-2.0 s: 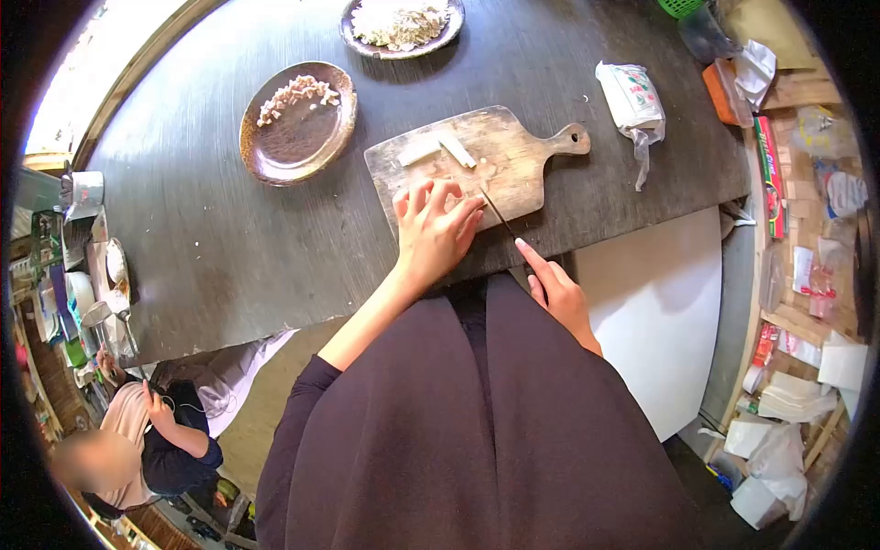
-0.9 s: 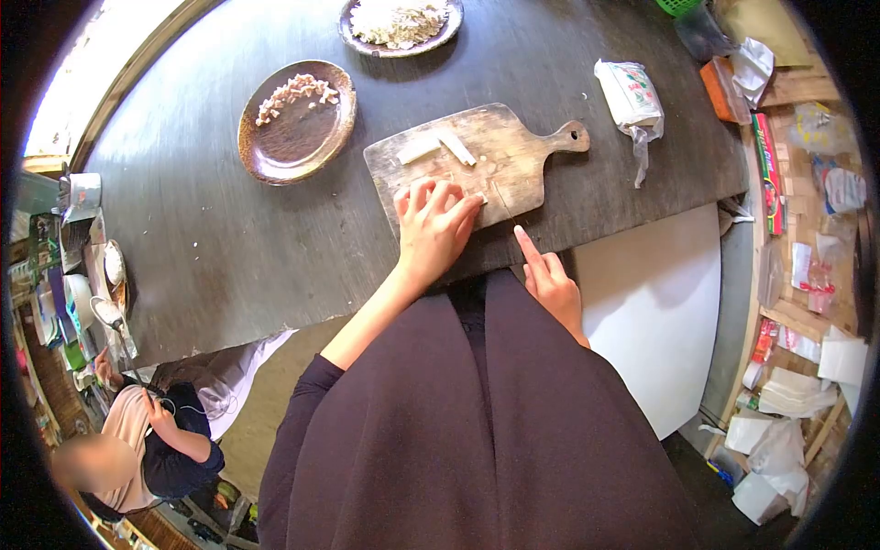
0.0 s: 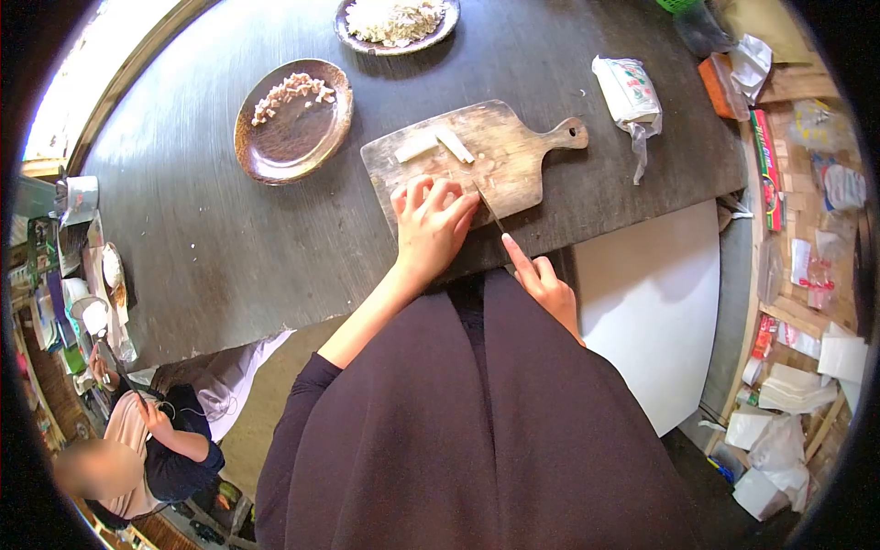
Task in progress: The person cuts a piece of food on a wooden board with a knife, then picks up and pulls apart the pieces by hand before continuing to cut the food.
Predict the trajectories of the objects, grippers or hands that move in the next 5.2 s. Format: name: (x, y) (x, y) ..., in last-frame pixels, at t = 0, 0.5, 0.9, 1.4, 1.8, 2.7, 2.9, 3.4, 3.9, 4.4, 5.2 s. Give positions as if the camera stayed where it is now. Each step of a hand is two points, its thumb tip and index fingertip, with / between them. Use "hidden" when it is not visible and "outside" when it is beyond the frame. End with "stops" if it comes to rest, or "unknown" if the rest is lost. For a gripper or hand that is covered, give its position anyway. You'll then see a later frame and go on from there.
right hand: (512, 275)/(503, 238) (514, 274)/(505, 239) (513, 275)/(502, 238) (510, 278)/(502, 240) (510, 268)/(500, 233) (511, 266)/(503, 231) (506, 261)/(497, 226) (510, 270)/(503, 232) (506, 258)/(498, 221) (514, 266)/(507, 228) (513, 272)/(506, 236)

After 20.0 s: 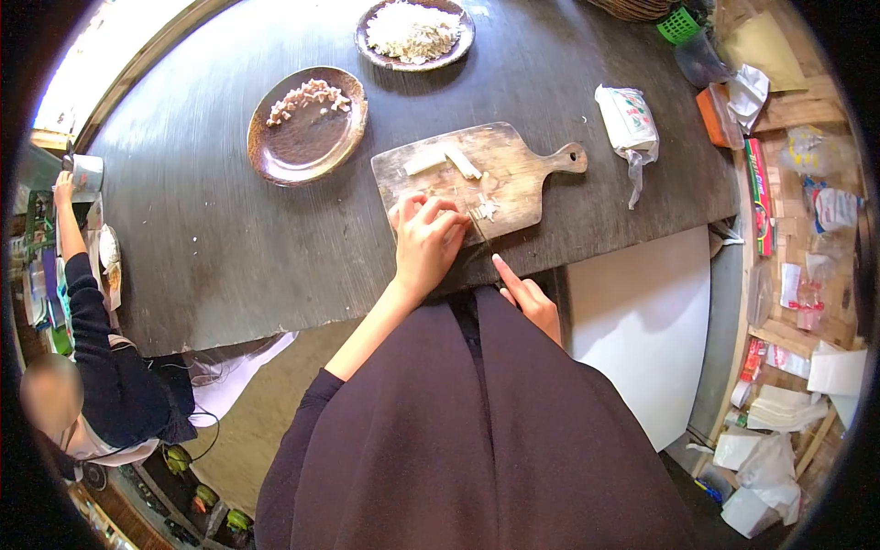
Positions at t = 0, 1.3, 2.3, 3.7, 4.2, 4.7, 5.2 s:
kitchen knife with dark handle: (491, 250) (506, 245) (512, 163) stops
pale strip of food: (459, 162) (459, 162) (466, 169) (412, 184) (375, 192) stops
left hand: (461, 229)/(463, 221) (420, 178)/(413, 155) (461, 170)/(465, 167) (407, 194)/(394, 188) (371, 206)/(359, 194) (356, 205)/(353, 180) (371, 205)/(358, 172)
right hand: (499, 292)/(496, 256) (518, 287)/(514, 251) (523, 180)/(523, 151) (421, 189)/(430, 178) (378, 206)/(379, 190) (367, 192)/(369, 174) (384, 196)/(383, 182)

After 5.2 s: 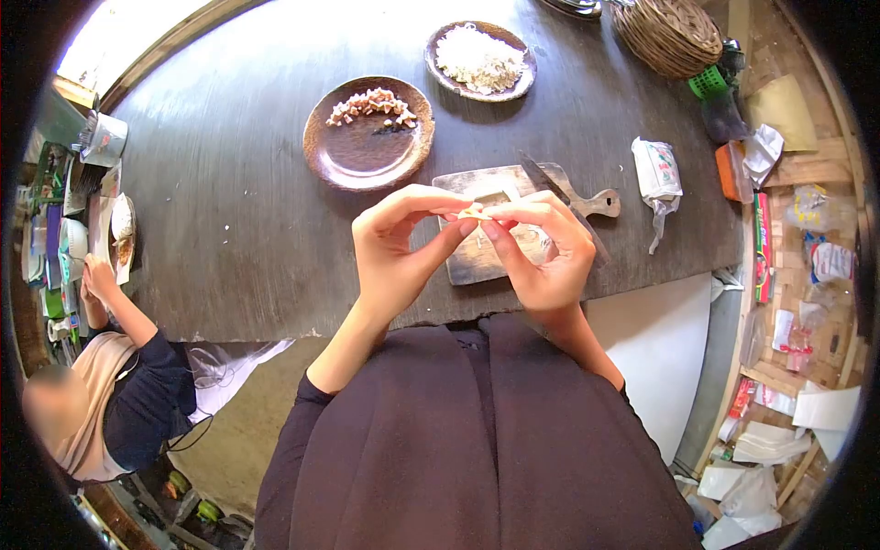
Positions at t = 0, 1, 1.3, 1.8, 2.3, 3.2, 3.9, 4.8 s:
kitchen knife with dark handle: (565, 206) (565, 206) (565, 206) (565, 206) (565, 206) (565, 206) (590, 220) (538, 275)
pale strip of food: (474, 213) (508, 220) (532, 248) (542, 263) (514, 252) stops
left hand: (471, 231)/(466, 198) (495, 228)/(491, 208) (516, 253)/(521, 240) (512, 266)/(529, 254) (474, 242)/(473, 240) (499, 265)/(509, 250) (508, 254)/(506, 250) (509, 250)/(514, 238)
right hand: (485, 225)/(492, 213) (518, 228)/(522, 218) (535, 251)/(546, 242) (544, 266)/(555, 260) (521, 253)/(524, 250) (521, 247)/(531, 233) (592, 256)/(602, 220) (552, 323)/(548, 280)

